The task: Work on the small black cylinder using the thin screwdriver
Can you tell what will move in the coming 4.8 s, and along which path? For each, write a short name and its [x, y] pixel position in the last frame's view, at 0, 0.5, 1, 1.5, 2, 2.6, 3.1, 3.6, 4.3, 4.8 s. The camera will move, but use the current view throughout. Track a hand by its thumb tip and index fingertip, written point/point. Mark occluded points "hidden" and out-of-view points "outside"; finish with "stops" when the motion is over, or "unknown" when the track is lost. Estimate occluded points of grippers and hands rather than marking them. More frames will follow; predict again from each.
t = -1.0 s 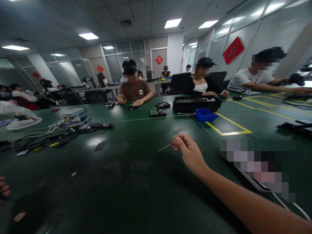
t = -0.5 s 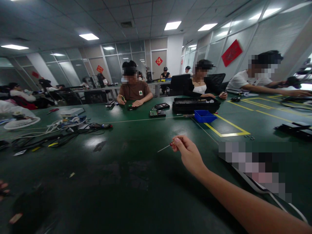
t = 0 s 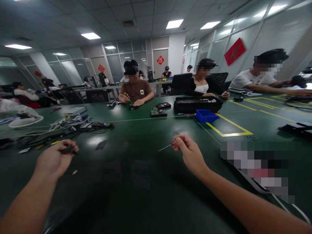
right hand: [177, 138]/[173, 141] [178, 138]/[174, 142] [176, 140]/[174, 141] [174, 146]/[171, 145] [175, 140]/[172, 141] [177, 139]/[173, 141] [174, 146]/[171, 149] [174, 144]/[170, 143] [178, 137]/[175, 141] [178, 139]/[174, 140]

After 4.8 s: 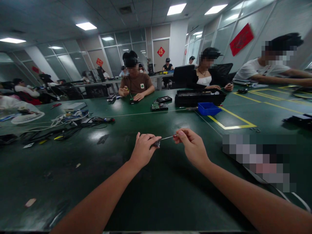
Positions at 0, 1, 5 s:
thin red-handled screwdriver: [173, 136] [180, 132] [173, 137]
right hand: [179, 131]/[175, 133] [190, 128]/[185, 129] [178, 131]/[175, 133]

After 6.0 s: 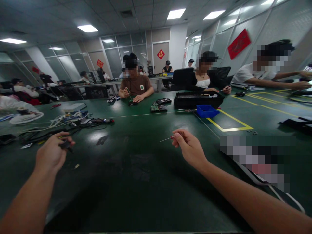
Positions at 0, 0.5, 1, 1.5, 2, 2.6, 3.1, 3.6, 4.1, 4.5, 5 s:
thin red-handled screwdriver: [171, 137] [172, 137] [169, 140] [167, 142] [170, 143] [172, 139] [169, 141] [170, 144] [173, 141] [172, 139] [170, 141]
small black cylinder with silver rim: [65, 145] [142, 138] [151, 144] [153, 145] [156, 147] stops
left hand: [67, 143]/[67, 136] [142, 136]/[146, 130] [152, 148]/[154, 139] [156, 150]/[158, 141] [158, 151]/[161, 142] stops
right hand: [176, 133]/[172, 134] [175, 134]/[172, 134] [175, 137]/[171, 135] [171, 140]/[169, 139] [174, 138]/[170, 138] [177, 132]/[174, 136] [173, 137]/[171, 139] [174, 138]/[169, 137] [178, 130]/[175, 136] [176, 133]/[173, 136] [174, 137]/[172, 138]

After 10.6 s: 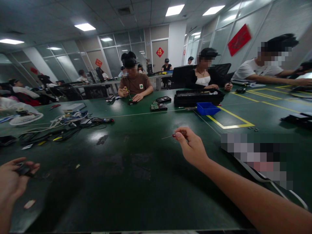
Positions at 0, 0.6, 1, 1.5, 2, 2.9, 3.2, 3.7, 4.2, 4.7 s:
small black cylinder with silver rim: [23, 170] [130, 137] [155, 146] [155, 145] [156, 146] [154, 142] stops
left hand: [34, 163]/[32, 157] [131, 138]/[136, 134] [157, 150]/[158, 139] [157, 149]/[160, 140] [158, 150]/[161, 141] [155, 146]/[158, 138] [156, 146]/[158, 137] [158, 149]/[159, 139] [158, 149]/[160, 139] [155, 147]/[158, 138]
right hand: [177, 133]/[174, 133] [177, 133]/[174, 133] [178, 133]/[175, 133] [172, 139]/[170, 137] [173, 138]/[170, 138] [179, 129]/[175, 132] [176, 132]/[173, 135] [173, 135]/[172, 138] [176, 136]/[172, 135] [179, 129]/[175, 133]

